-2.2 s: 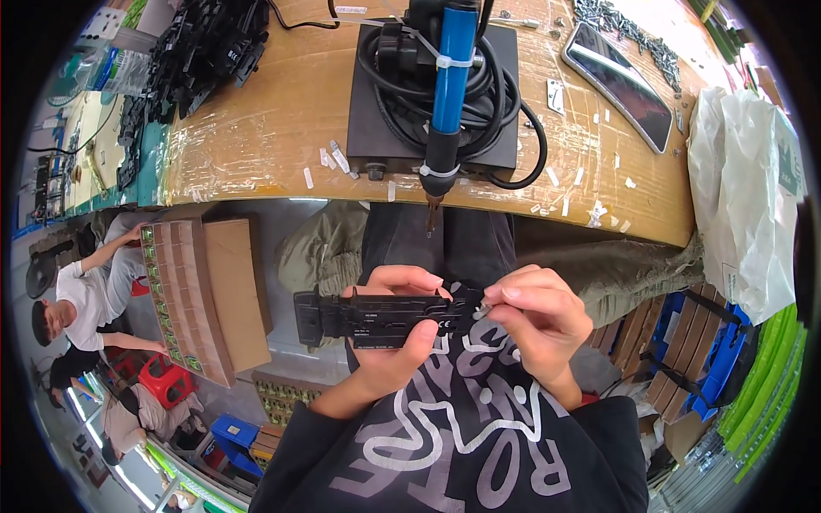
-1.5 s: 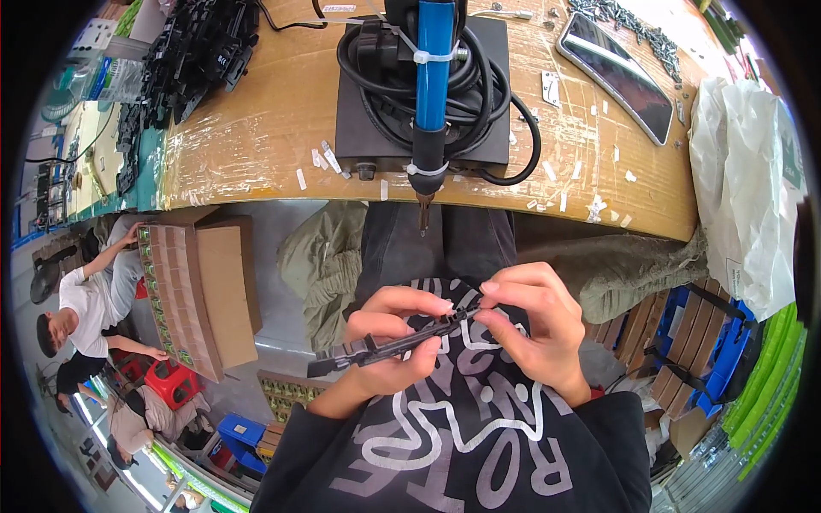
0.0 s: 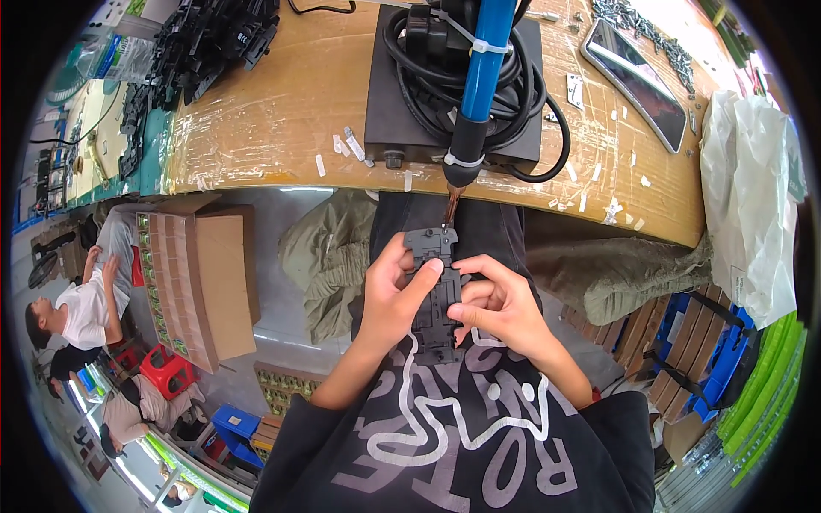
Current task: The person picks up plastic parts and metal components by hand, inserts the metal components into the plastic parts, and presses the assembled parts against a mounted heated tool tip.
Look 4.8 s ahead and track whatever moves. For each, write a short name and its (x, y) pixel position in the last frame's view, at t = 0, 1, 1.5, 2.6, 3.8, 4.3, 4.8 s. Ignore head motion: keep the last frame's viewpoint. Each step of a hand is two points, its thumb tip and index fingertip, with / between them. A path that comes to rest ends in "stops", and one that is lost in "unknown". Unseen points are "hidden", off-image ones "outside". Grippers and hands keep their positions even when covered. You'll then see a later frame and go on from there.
black plastic chassis: (434, 294) (434, 292) (433, 287) (651, 304) hidden hidden hidden
left hand: (437, 264)/(436, 240) (436, 260)/(436, 238) (436, 252)/(435, 234) (271, 225)/(280, 210) (215, 135)/(207, 125) (236, 84)/(200, 77) (230, 81)/(208, 70)
right hand: (454, 312)/(452, 275) (453, 304)/(451, 270) (454, 299)/(449, 266) (651, 308)/(663, 305) (632, 251)/(635, 246) (708, 247)/(719, 248) (646, 45)/(648, 35)

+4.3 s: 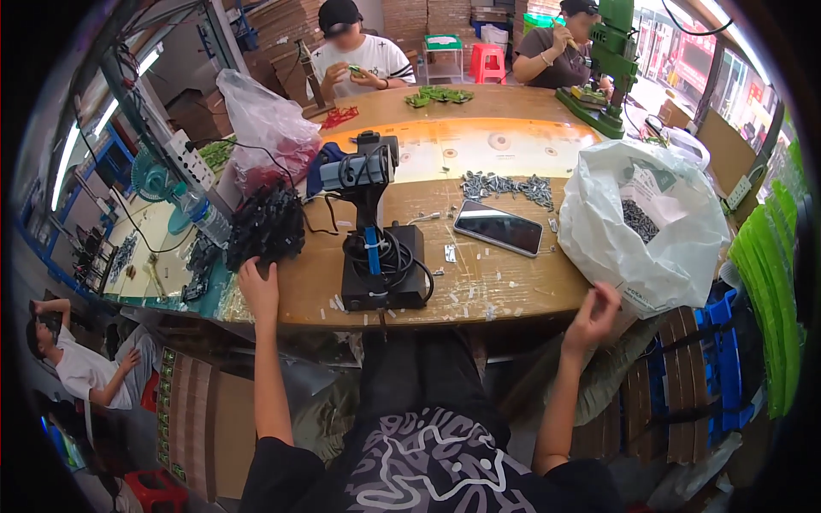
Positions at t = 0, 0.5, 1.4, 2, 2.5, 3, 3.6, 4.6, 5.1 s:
black plastic chassis: hidden hidden hidden (247, 315) (384, 378) (421, 394) (418, 391) (424, 399) (425, 400)
small metal clip: hidden hidden hidden hidden (471, 233) (425, 362) (436, 354) (429, 365) (430, 370)
left hand: (274, 268)/(254, 256) (271, 265)/(259, 254) (233, 261)/(229, 251) (219, 314)/(222, 312) (379, 363)/(375, 356) (396, 429)/(393, 431) (397, 441)/(392, 441) (405, 451)/(397, 445) (409, 454)/(401, 446)
right hand: (592, 291)/(599, 284) (509, 194)/(509, 186) (520, 197)/(517, 193) (515, 191)/(514, 183) (477, 236)/(478, 221) (435, 363)/(435, 334) (442, 355)/(441, 324) (438, 363)/(431, 334) (437, 369)/(424, 341)

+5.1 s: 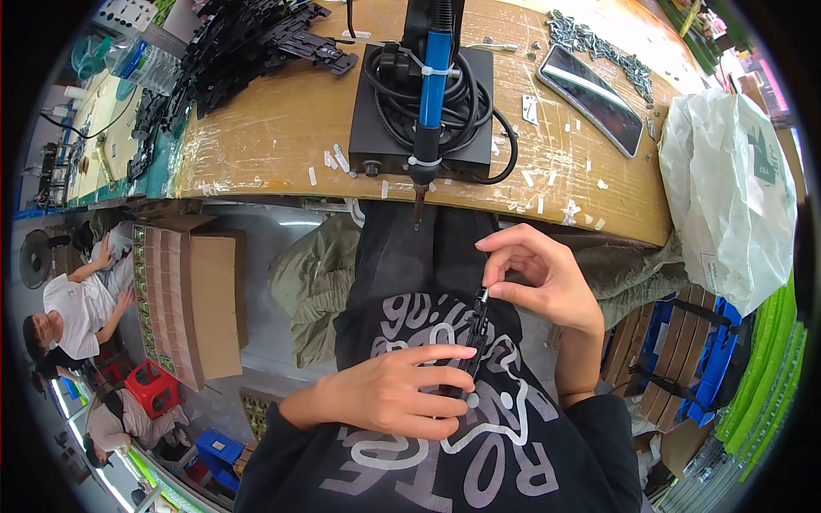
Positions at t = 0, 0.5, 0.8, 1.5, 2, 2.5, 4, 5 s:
black plastic chassis: (475, 344) (477, 343) (474, 340) (424, 321) (415, 289) stops
small metal clip: (485, 294) (485, 296) (486, 297) (443, 271) (423, 228) stops
left hand: (445, 422)/(439, 417) (449, 425)/(447, 419) (439, 411)/(446, 408) (424, 285)/(434, 278) (411, 251)/(414, 247) stops
right hand: (494, 292)/(483, 247) (490, 294)/(479, 254) (489, 302)/(478, 299) (448, 279)/(443, 260) (431, 307)/(427, 282) (430, 310)/(426, 282) (428, 315)/(422, 269) (428, 318)/(423, 274)

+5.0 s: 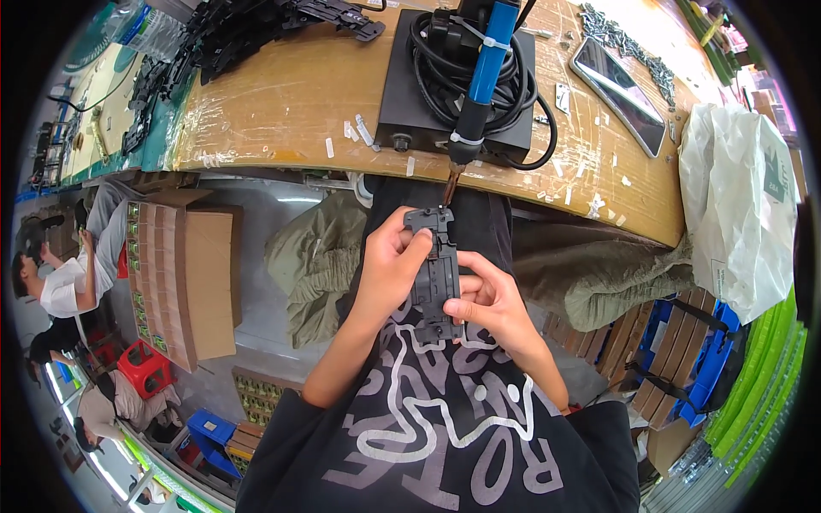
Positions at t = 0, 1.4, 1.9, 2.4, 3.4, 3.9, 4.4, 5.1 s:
black plastic chassis: hidden outside outside (153, 71) (419, 273) (417, 277) (408, 278) (432, 292)
small metal clip: hidden hidden hidden hidden hidden (537, 252) (495, 275) (498, 271)
left hand: (428, 231)/(433, 227) (229, 1)/outside outside (121, 119)/(120, 105) (416, 255)/(400, 217) (414, 278)/(373, 229) (368, 280)/(324, 250) (396, 318)/(343, 291)
right hand: (447, 305)/(441, 258) (619, 277)/(624, 281) (689, 261)/(699, 264) (620, 59)/(627, 56) (663, 123)/(662, 114) (538, 262)/(553, 246) (495, 285)/(511, 272) (498, 279)/(507, 258)

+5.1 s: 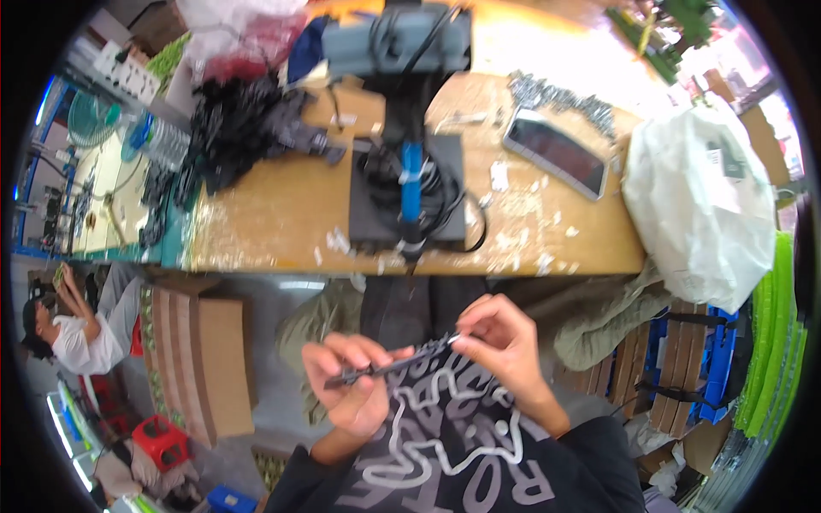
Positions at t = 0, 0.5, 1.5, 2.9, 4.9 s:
black plastic chassis: (395, 362) (440, 367) (410, 356) (409, 348) (410, 343)
small metal clip: (454, 339) (437, 325) (412, 304) (412, 296) (414, 291)
left hand: (370, 381)/(334, 366) (352, 369)/(389, 349) (406, 330)/(405, 320) (407, 320)/(404, 310) (408, 317)/(405, 306)
right hand: (455, 345)/(459, 327) (482, 356)/(479, 344) (424, 367)/(418, 354) (425, 357)/(419, 345) unknown

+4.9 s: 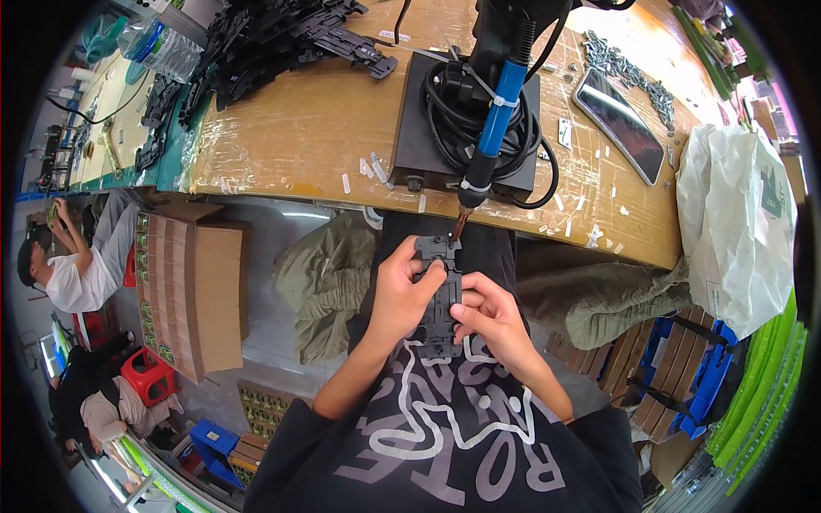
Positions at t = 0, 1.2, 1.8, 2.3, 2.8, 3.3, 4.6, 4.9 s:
black plastic chassis: (439, 296) (438, 297) (438, 296) (453, 306) (658, 324) hidden hidden hidden
black plastic chassis: hidden hidden hidden hidden hidden hidden (248, 167) (374, 323)
small metal clip: (453, 239) (452, 240) (451, 238) (461, 257) hidden hidden hidden hidden
small metal clip: hidden hidden hidden hidden hidden hidden (653, 90) (622, 214)
left hand: (441, 266)/(440, 253) (441, 266)/(440, 253) (441, 265)/(442, 254) (454, 285)/(454, 269) (271, 230)/(274, 220) (234, 129)/(225, 120) (193, 145)/(208, 113) (376, 270)/(445, 249)

